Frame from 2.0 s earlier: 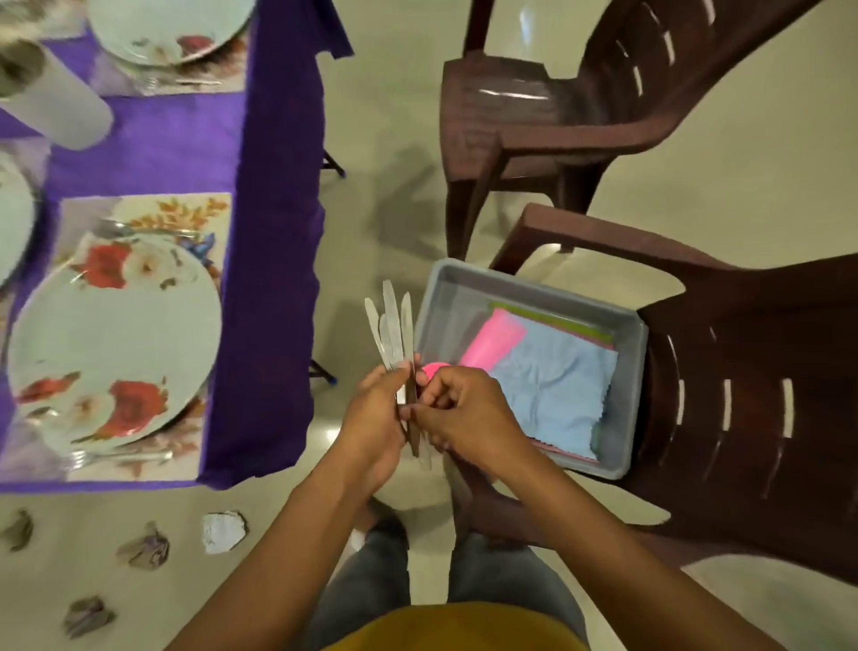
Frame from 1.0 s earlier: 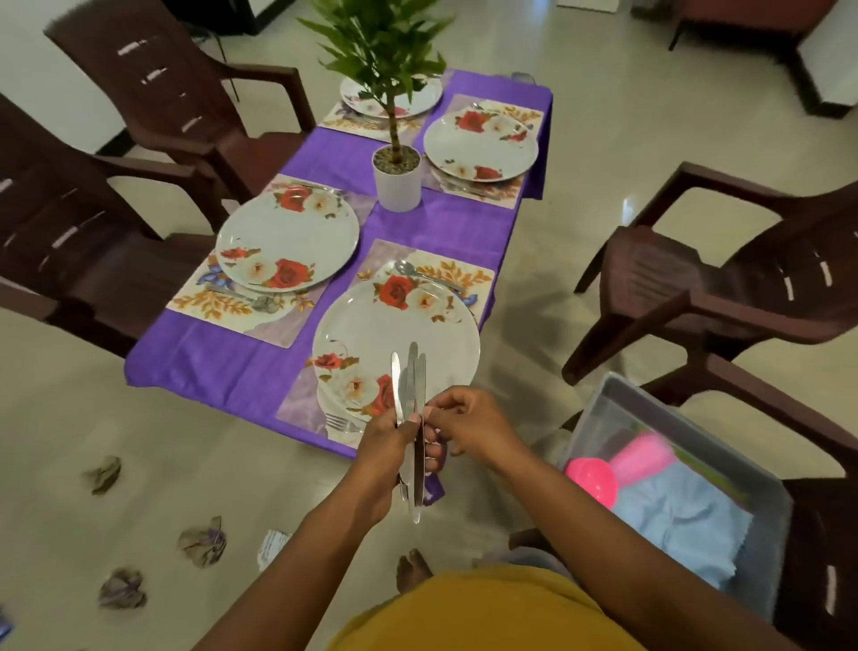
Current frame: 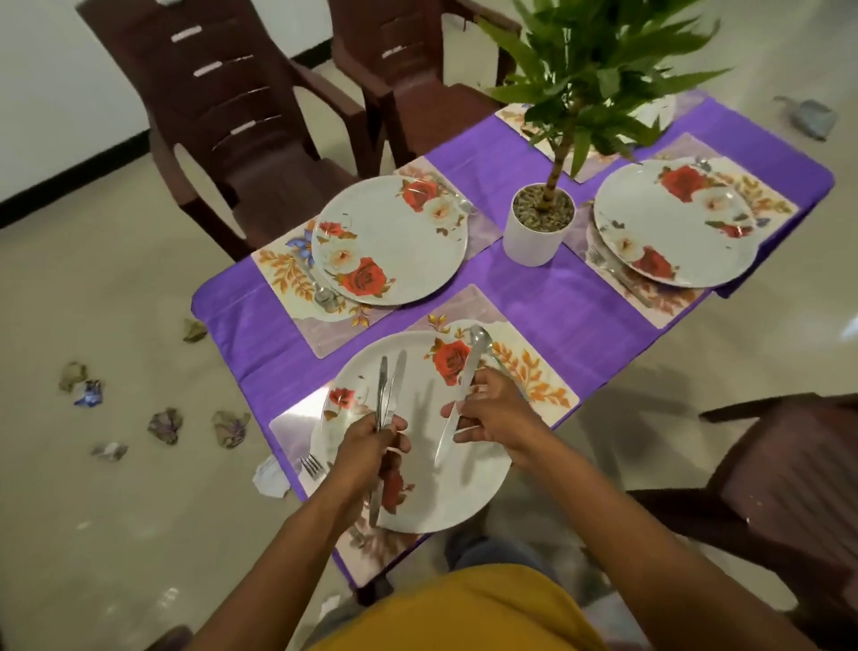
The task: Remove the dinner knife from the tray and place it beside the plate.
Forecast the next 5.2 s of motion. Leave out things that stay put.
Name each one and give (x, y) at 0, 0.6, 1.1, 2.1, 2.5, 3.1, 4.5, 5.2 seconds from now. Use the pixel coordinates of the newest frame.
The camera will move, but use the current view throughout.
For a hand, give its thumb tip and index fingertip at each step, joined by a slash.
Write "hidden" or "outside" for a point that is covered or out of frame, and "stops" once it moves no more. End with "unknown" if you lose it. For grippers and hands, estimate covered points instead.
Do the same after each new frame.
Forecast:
steel dinner knife: (459, 400) (497, 406) (531, 366) (524, 354) stops
steel dinner knife: (383, 430) (408, 435) (429, 416) (453, 427) (456, 427) (480, 378) (668, 284) (677, 218)
left hand: (389, 423)/(403, 426) (422, 433)/(428, 440) (455, 425)/(423, 395) (469, 427)/(418, 386) (467, 431)/(418, 388) (484, 360)/(498, 377) (671, 268)/(683, 280) (697, 227)/(687, 224)
right hand: (458, 406)/(458, 385) (501, 410)/(494, 397) (533, 362)/(526, 354) (520, 355)/(526, 351) (514, 352)/(519, 343) (521, 339)/(517, 336) (786, 229)/(770, 221) (773, 202)/(754, 207)

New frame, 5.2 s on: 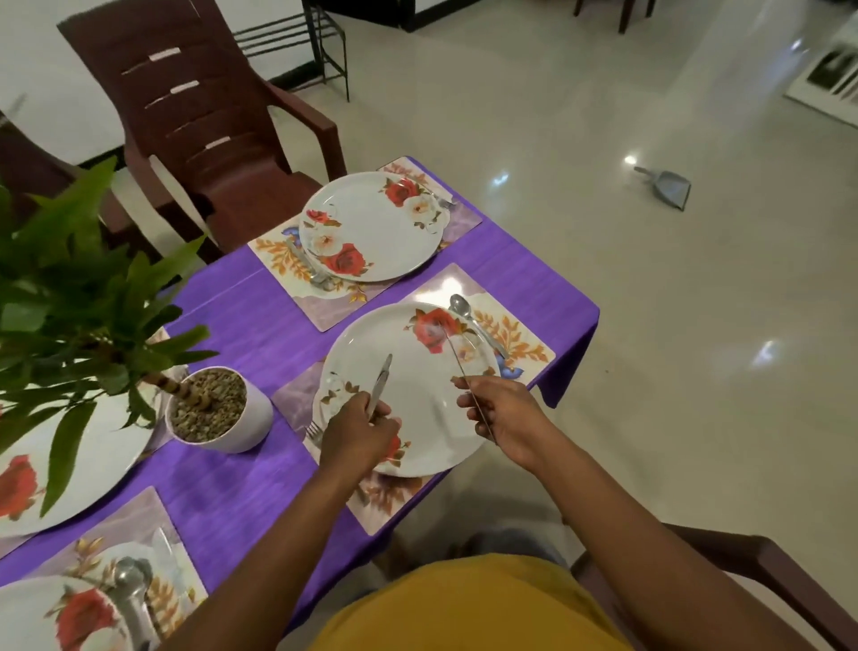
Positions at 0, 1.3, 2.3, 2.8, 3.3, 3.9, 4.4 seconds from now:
steel dinner knife: (472, 389) (501, 325) stops
steel dinner knife: hidden hidden hidden hidden (639, 202) (632, 167) (586, 112)
steel dinner knife: (373, 403) (432, 356) (442, 324) (549, 269) (633, 226) (607, 183) (540, 150)
left hand: (396, 413)/(387, 409) (460, 373)/(418, 348) (451, 321)/(459, 334) (557, 259)/(567, 273) (643, 205)/(648, 223) (611, 170)/(623, 182) (543, 142)/(554, 147)
right hand: (472, 384)/(457, 387) (512, 323)/(509, 322) (518, 301)/(516, 298) (561, 253)/(560, 267) (647, 200)/(644, 205) (638, 153)/(632, 154) (577, 101)/(572, 107)

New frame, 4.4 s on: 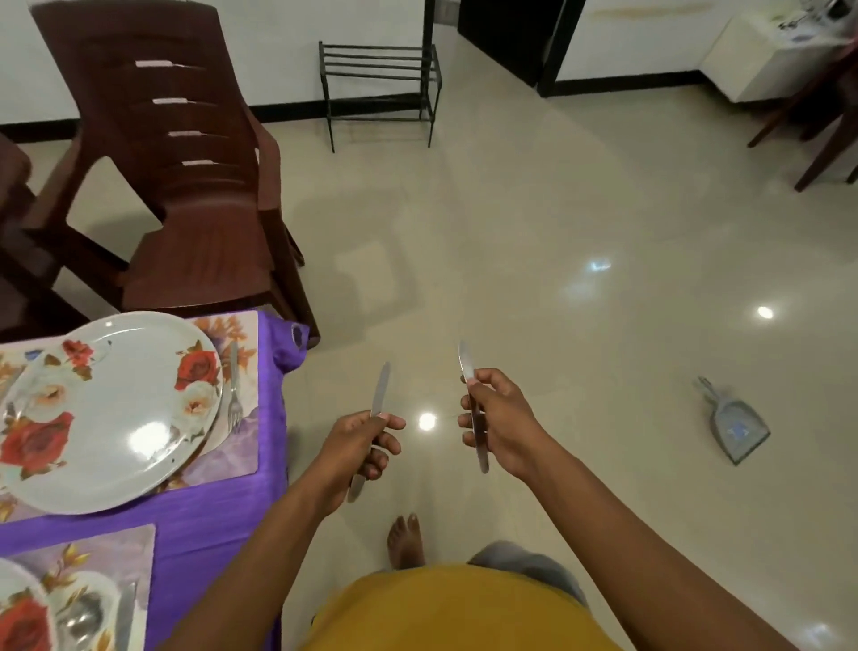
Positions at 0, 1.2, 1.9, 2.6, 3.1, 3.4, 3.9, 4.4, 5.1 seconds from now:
steel dinner knife: (473, 405) (262, 231) (118, 292) (68, 329) (13, 340) outside outside stops
steel dinner knife: (371, 427) (212, 299) (152, 370) (137, 362) (122, 367) (77, 383) (73, 400) (64, 400) (15, 394)
left hand: (383, 417)/(401, 429) (232, 300)/(245, 305) (173, 370)/(173, 362) (153, 361)/(148, 354) (145, 353)/(133, 370) (103, 364)/(72, 420) (104, 371)/(71, 430) (103, 371)/(62, 434) (38, 366)/(24, 418)
right hand: (468, 383)/(461, 384) (271, 226)/(262, 237) (129, 284)/(120, 297) (74, 322)/(64, 332) (22, 327)/(8, 338) outside outside outside outside

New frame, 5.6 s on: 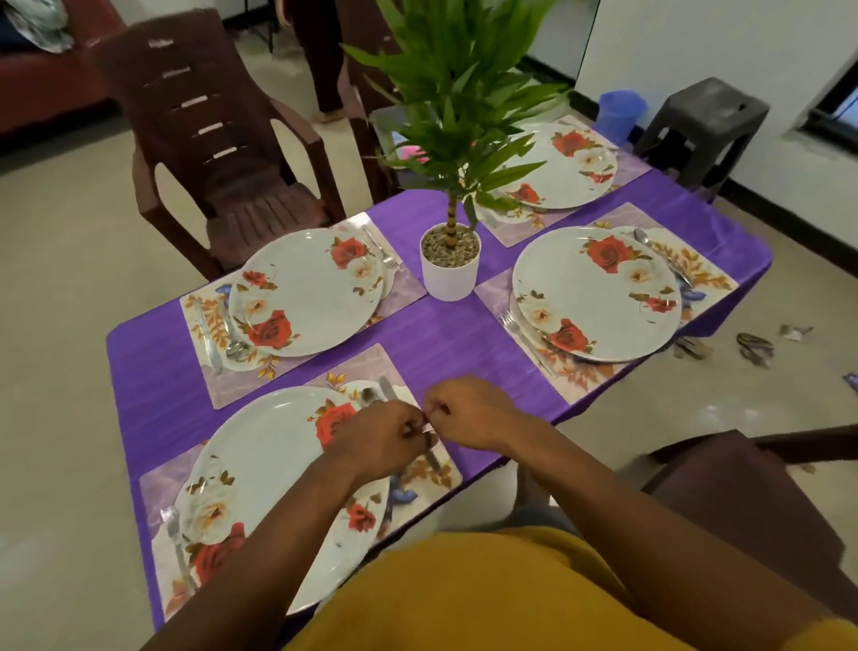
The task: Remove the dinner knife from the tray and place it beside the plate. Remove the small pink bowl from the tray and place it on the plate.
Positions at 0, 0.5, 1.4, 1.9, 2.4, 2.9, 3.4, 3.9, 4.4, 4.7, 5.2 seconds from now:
steel dinner knife: (418, 427) (524, 352) (633, 279) (674, 254) (666, 255) (673, 261) stops
left hand: (429, 435)/(415, 446) (520, 352)/(528, 355) (560, 338)/(567, 330) (622, 301)/(594, 275) (650, 300)/(604, 263) (648, 308)/(596, 278) (651, 262)/(613, 250) (739, 192)/(741, 187) (793, 162)/(800, 152) (785, 130)/(781, 128) (720, 98)/(722, 92)
right hand: (437, 411)/(438, 421) (551, 345)/(548, 354) (664, 288)/(651, 288) (691, 258)/(692, 251) (692, 255)/(688, 251) (683, 253)/(685, 252) (720, 219)/(726, 220) (788, 181)/(787, 182) (825, 128)/(825, 130) (810, 102)/(811, 103) (738, 69)/(745, 66)

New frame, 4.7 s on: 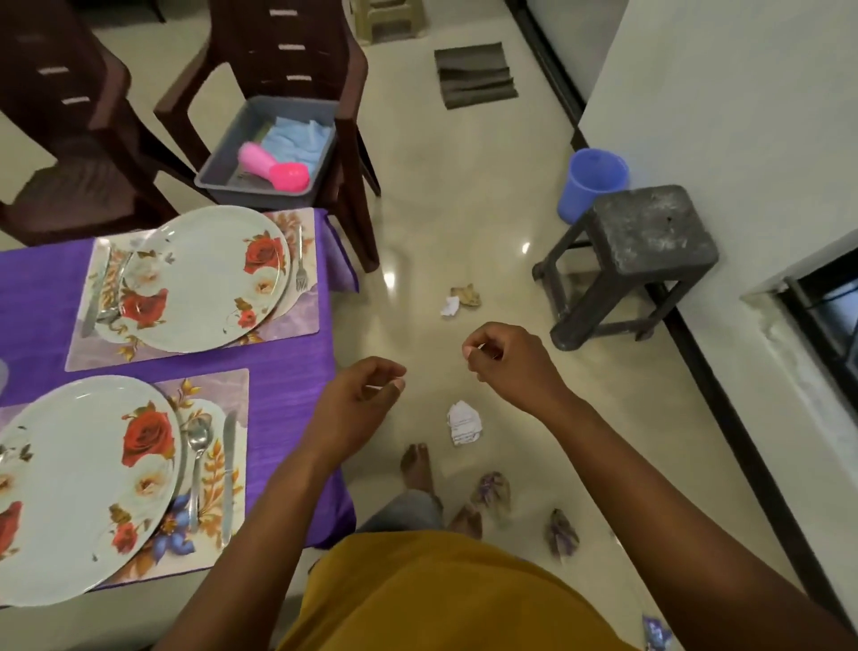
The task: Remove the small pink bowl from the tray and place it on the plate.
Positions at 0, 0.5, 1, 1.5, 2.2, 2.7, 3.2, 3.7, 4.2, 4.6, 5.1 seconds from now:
small pink bowl: (290, 176) (290, 176) (290, 176) (290, 176) (290, 176) (290, 176) (293, 176) (295, 175) (264, 90) (211, 63) (175, 143)
stack of small pink bowls: hidden hidden hidden hidden hidden hidden hidden hidden (261, 90) (217, 61) (206, 148)
left hand: (399, 380)/(403, 372) (393, 281)/(396, 274) (375, 183)/(379, 180) (355, 132)/(358, 126) (279, 111)/(281, 103) (283, 138)/(273, 142) (283, 172)/(268, 176) (280, 170)/(281, 174) (226, 79)/(235, 84) (178, 59)/(194, 67) (156, 145)/(178, 164)
right hand: (469, 351)/(465, 354) (441, 247)/(440, 249) (429, 164)/(427, 168) (394, 99)/(393, 101) (311, 85)/(312, 89) (296, 126)/(297, 131) (295, 161)/(293, 165) (295, 159)/(287, 166) (262, 83)/(245, 91) (199, 42)/(189, 53) (194, 102)/(174, 111)

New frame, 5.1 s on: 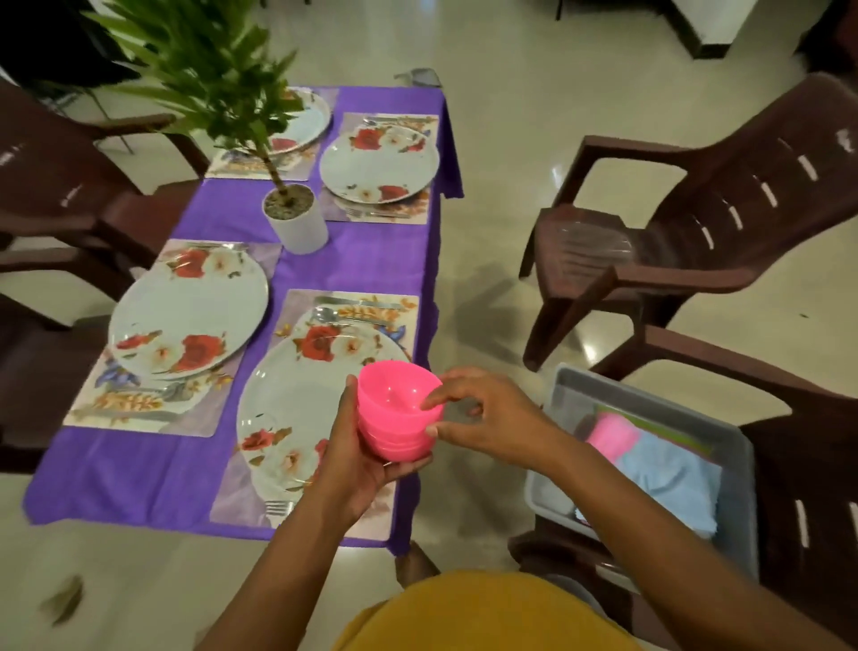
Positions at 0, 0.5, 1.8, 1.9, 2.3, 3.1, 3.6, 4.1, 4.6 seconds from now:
small pink bowl: (398, 396) (309, 415) (316, 347) (313, 343) stops
small pink bowl: hidden hidden (294, 399) (291, 394) (302, 347) (361, 211) (388, 129) (397, 109) (373, 103)
stack of small pink bowls: (397, 430) (308, 447) (310, 421) (307, 415) (322, 377) (379, 251) (401, 206) (390, 188) (375, 170)
left hand: (362, 383)/(394, 392) (263, 407)/(305, 413) (248, 421)/(285, 416) (242, 418)/(281, 410) (258, 368)/(296, 363) (329, 237)/(353, 248) (381, 190)/(381, 211) (375, 176)/(369, 190) (361, 162)/(360, 171)
right hand: (427, 430)/(423, 402) (329, 427)/(326, 414) (340, 350)/(326, 338) (330, 344)/(315, 328) (344, 344)/(312, 339) (386, 200)/(377, 199) (408, 135)/(402, 135) (404, 123)/(410, 121) (383, 122)/(383, 111)

